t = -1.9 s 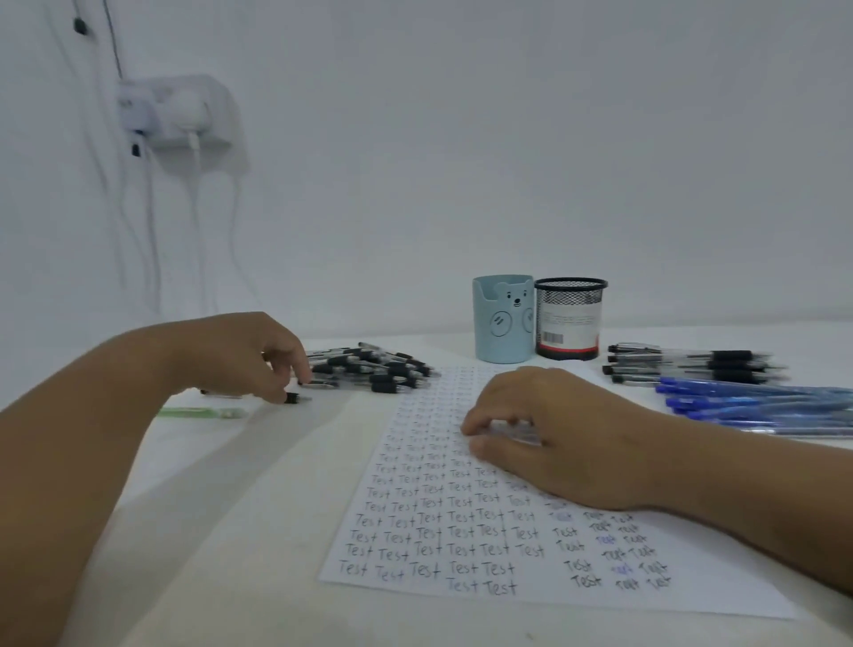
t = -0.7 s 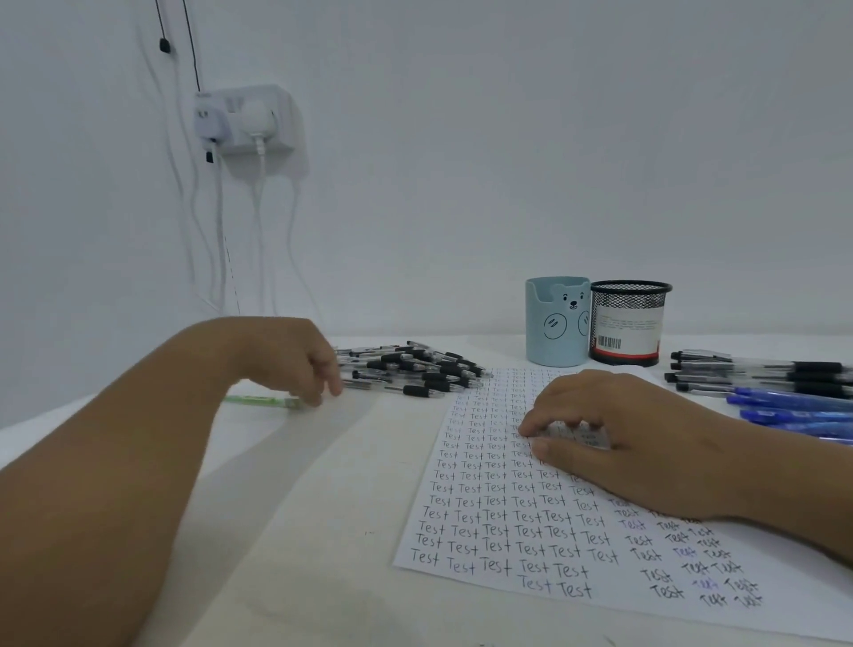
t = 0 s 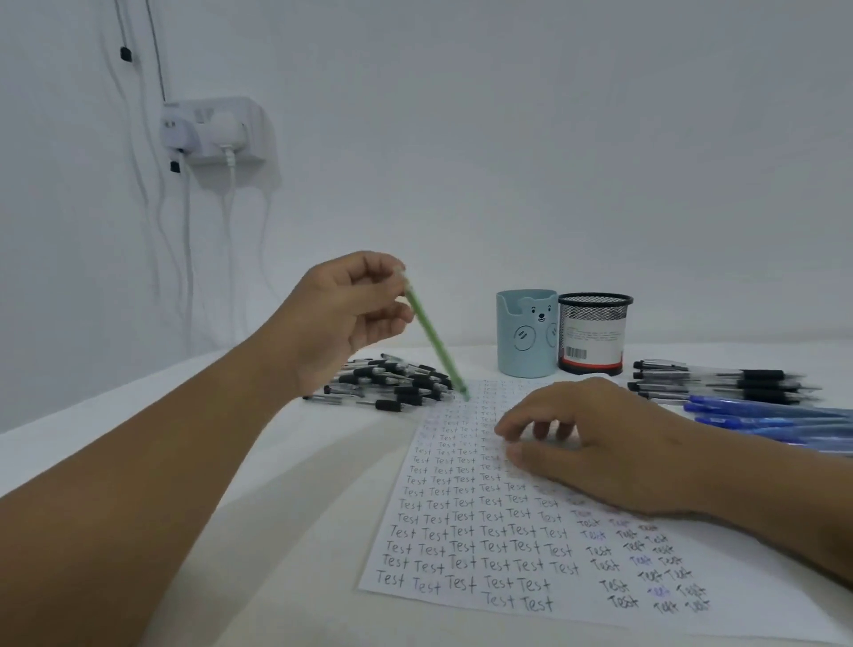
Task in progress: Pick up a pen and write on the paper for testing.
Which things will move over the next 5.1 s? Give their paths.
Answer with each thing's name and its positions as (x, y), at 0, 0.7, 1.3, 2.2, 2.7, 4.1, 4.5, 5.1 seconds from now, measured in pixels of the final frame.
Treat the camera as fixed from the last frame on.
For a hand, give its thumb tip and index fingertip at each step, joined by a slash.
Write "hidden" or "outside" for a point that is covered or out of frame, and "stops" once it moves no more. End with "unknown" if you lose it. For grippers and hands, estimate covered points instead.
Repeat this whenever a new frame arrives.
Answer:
green pen: (435, 339) (609, 344) (593, 370) (672, 406) (668, 411) (654, 283) hidden hidden
left hand: (404, 288)/(402, 280) (542, 398)/(540, 409) (555, 390)/(549, 405) (582, 493)/(577, 448) (576, 495)/(577, 448) (549, 296)/(553, 298) outside unknown
right hand: (505, 443)/(493, 435) (561, 359)/(558, 368) (593, 357)/(580, 350) (602, 468)/(670, 457) (602, 478)/(658, 473) (710, 299)/(699, 289) unknown

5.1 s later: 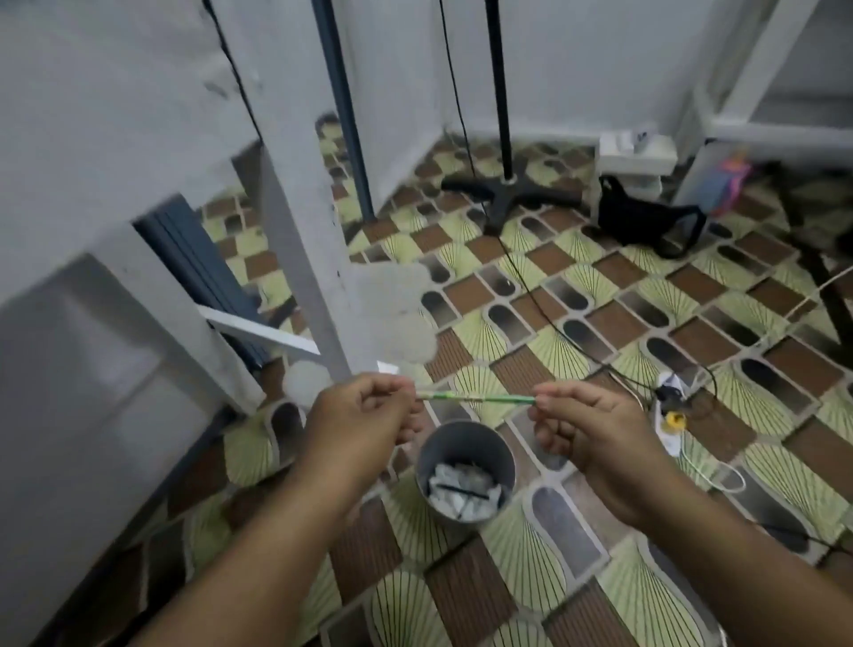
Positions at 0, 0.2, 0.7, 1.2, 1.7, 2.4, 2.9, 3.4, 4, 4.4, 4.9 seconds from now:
green pen: (475, 398) (482, 440) hidden hidden hidden hidden hidden hidden hidden hidden hidden
left hand: (406, 390)/(415, 389) (429, 436)/(432, 431) (404, 449)/(413, 444) (354, 323)/(369, 323) unknown
right hand: (536, 408)/(527, 397) (533, 451)/(527, 447) (482, 499)/(478, 492) (403, 347)/(393, 341) unknown

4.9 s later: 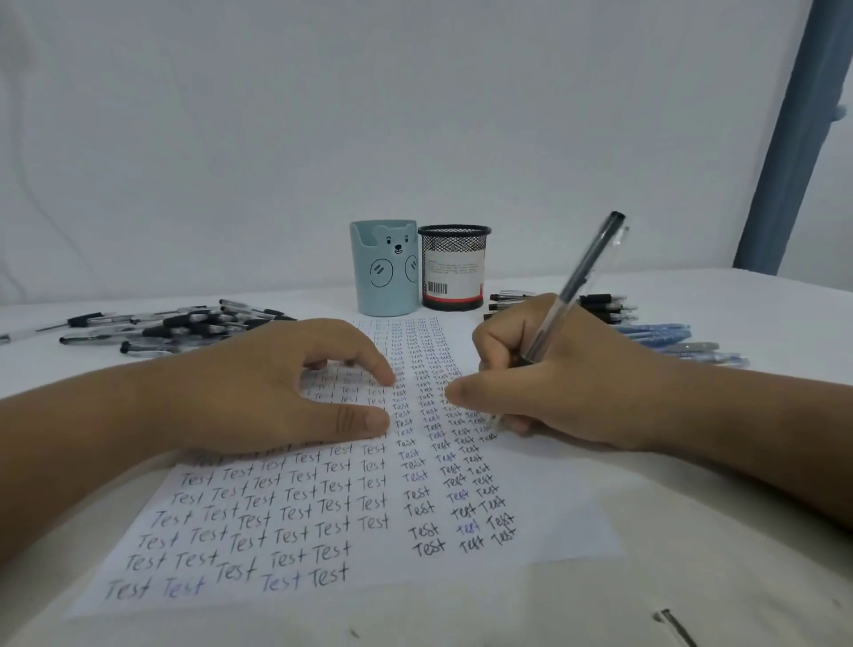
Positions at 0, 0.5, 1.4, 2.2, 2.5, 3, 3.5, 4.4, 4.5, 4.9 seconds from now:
black and clear click pen: (556, 317) (535, 323) (541, 328) (541, 323) (546, 318) (529, 125) (484, 192) (433, 256) (466, 244) (560, 266)
left hand: (390, 426)/(409, 375) (387, 427)/(407, 372) (390, 428)/(409, 375) (390, 427)/(410, 374) (390, 428)/(407, 372) (392, 424)/(408, 369) (390, 423)/(409, 373) (391, 422)/(409, 370) (390, 420)/(408, 368) (389, 401)/(408, 363)
right hand: (440, 393)/(513, 398) (455, 408)/(516, 408) (464, 407)/(523, 409) (474, 402)/(528, 396) (467, 396)/(527, 390) (415, 285)/(473, 282) (462, 268)/(443, 268) (448, 298)/(425, 300) (470, 281)/(449, 273) (550, 299)/(542, 299)

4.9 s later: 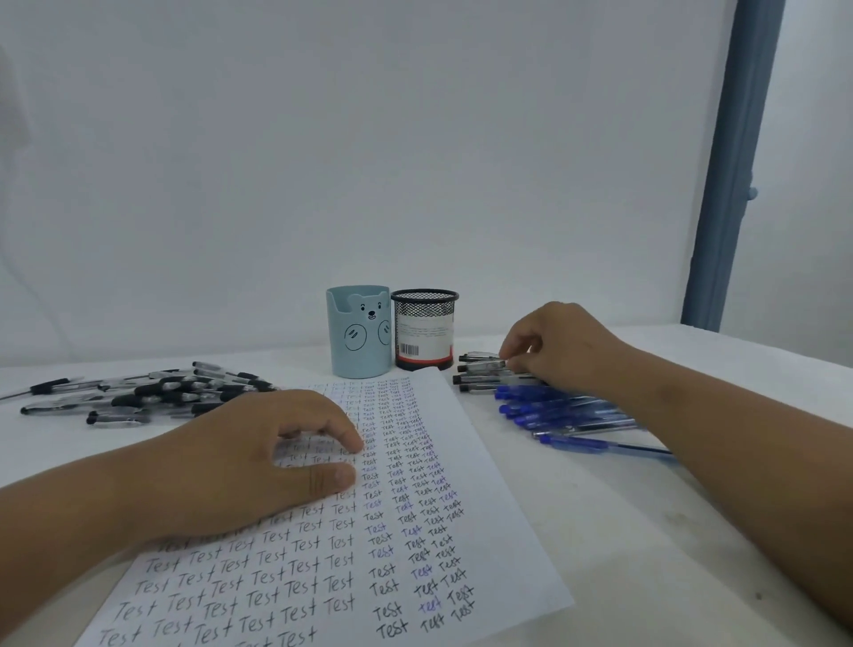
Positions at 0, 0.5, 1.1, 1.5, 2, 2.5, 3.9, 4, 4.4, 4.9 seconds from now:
black and clear click pen: (504, 358) (508, 374) stops
black and clear click pen: hidden hidden hidden (175, 400) (197, 351) (346, 361) (466, 382) (460, 394) (462, 400) (461, 401)
left hand: (357, 475)/(377, 434) (357, 473)/(373, 433) (159, 413)/(193, 406) (181, 422)/(182, 422) (190, 328)/(196, 301) (310, 378)/(316, 377) (368, 499)/(383, 441) (368, 497)/(382, 438) (365, 501)/(376, 438) (354, 506)/(380, 438)
right hand: (512, 363)/(505, 364) (507, 364)/(504, 361) (333, 440)/(325, 433) (331, 459)/(323, 460) (332, 456)/(322, 451) (382, 359)/(363, 343) (382, 474)/(441, 451) (378, 460)/(442, 460) (413, 483)/(458, 470) (414, 484)/(460, 469)

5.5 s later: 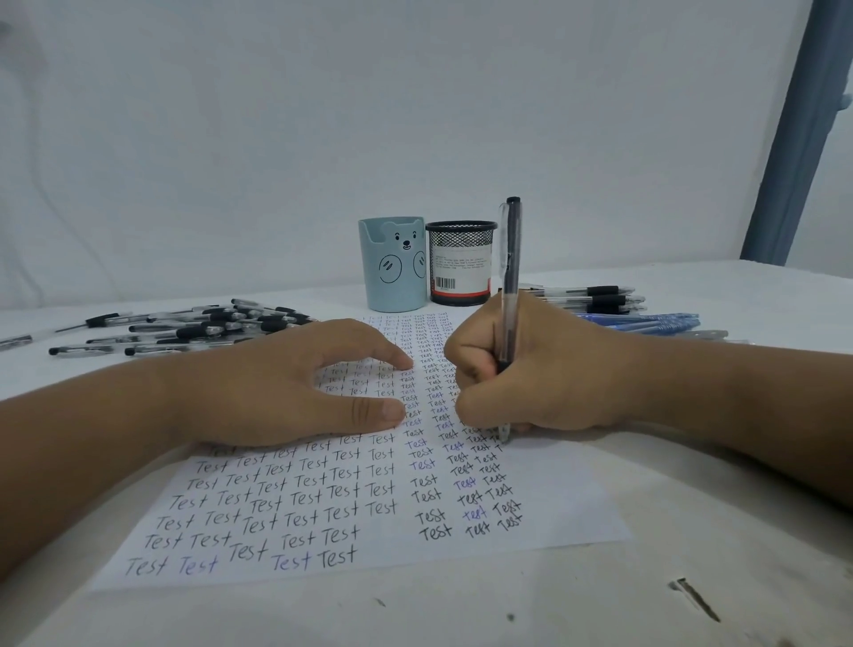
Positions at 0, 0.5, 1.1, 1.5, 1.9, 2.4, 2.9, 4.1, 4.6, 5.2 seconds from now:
black and clear click pen: (509, 317) (511, 314) (513, 313) (515, 305) (522, 205) (444, 304) (484, 280) (568, 263) stops
black and clear click pen: (184, 348) (184, 348) (184, 348) (184, 348) (184, 348) (184, 348) (184, 348) hidden (199, 338) (268, 230)
left hand: (398, 414)/(417, 357) (398, 417)/(417, 359) (405, 419)/(415, 361) (404, 418)/(415, 360) (399, 409)/(416, 357) (403, 411)/(429, 360) (408, 402)/(430, 354) (338, 352)/(356, 331) (226, 348)/(233, 346) (277, 274)/(295, 250)
right hand: (471, 407)/(515, 384) (470, 404)/(514, 382) (474, 406)/(519, 379) (454, 400)/(517, 375) (494, 218)/(478, 254) (444, 322)/(447, 327) (502, 285)/(478, 285) (397, 346)/(390, 337) (398, 370)/(390, 368) (398, 371)/(390, 366)

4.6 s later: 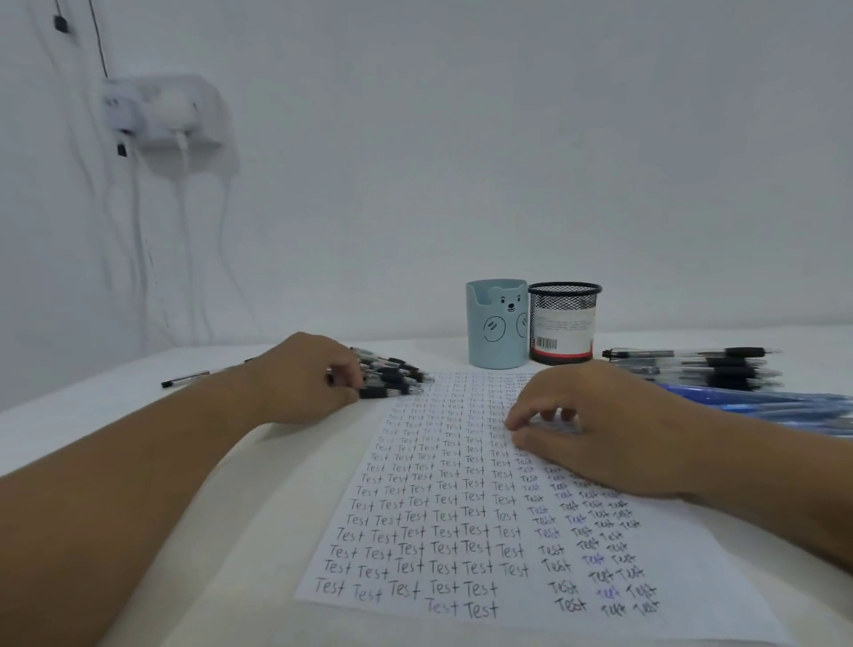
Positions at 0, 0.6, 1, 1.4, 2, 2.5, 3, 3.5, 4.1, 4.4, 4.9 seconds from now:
black and clear click pen: (340, 387) (412, 307) (407, 310) (371, 325) (442, 336) (546, 332) (675, 402) (657, 415) (654, 419) (656, 417) (662, 419)
left hand: (353, 394)/(359, 393) (406, 337)/(422, 317) (413, 310)/(433, 311) (332, 258)/(361, 323) (385, 285)/(418, 321) (447, 289)/(513, 332) (531, 477)/(529, 419) (522, 477)/(526, 424) (525, 477)/(526, 423) (525, 474)/(524, 422) (529, 467)/(529, 424)
right hand: (512, 433)/(502, 428) (512, 434)/(502, 427) (513, 435)/(500, 427) (514, 437)/(500, 431) (525, 394)/(508, 359) (574, 385)/(577, 385) (545, 440)/(601, 465) (585, 480)/(653, 470) (585, 484)/(648, 482) (588, 484)/(650, 480) (592, 483)/(654, 473)

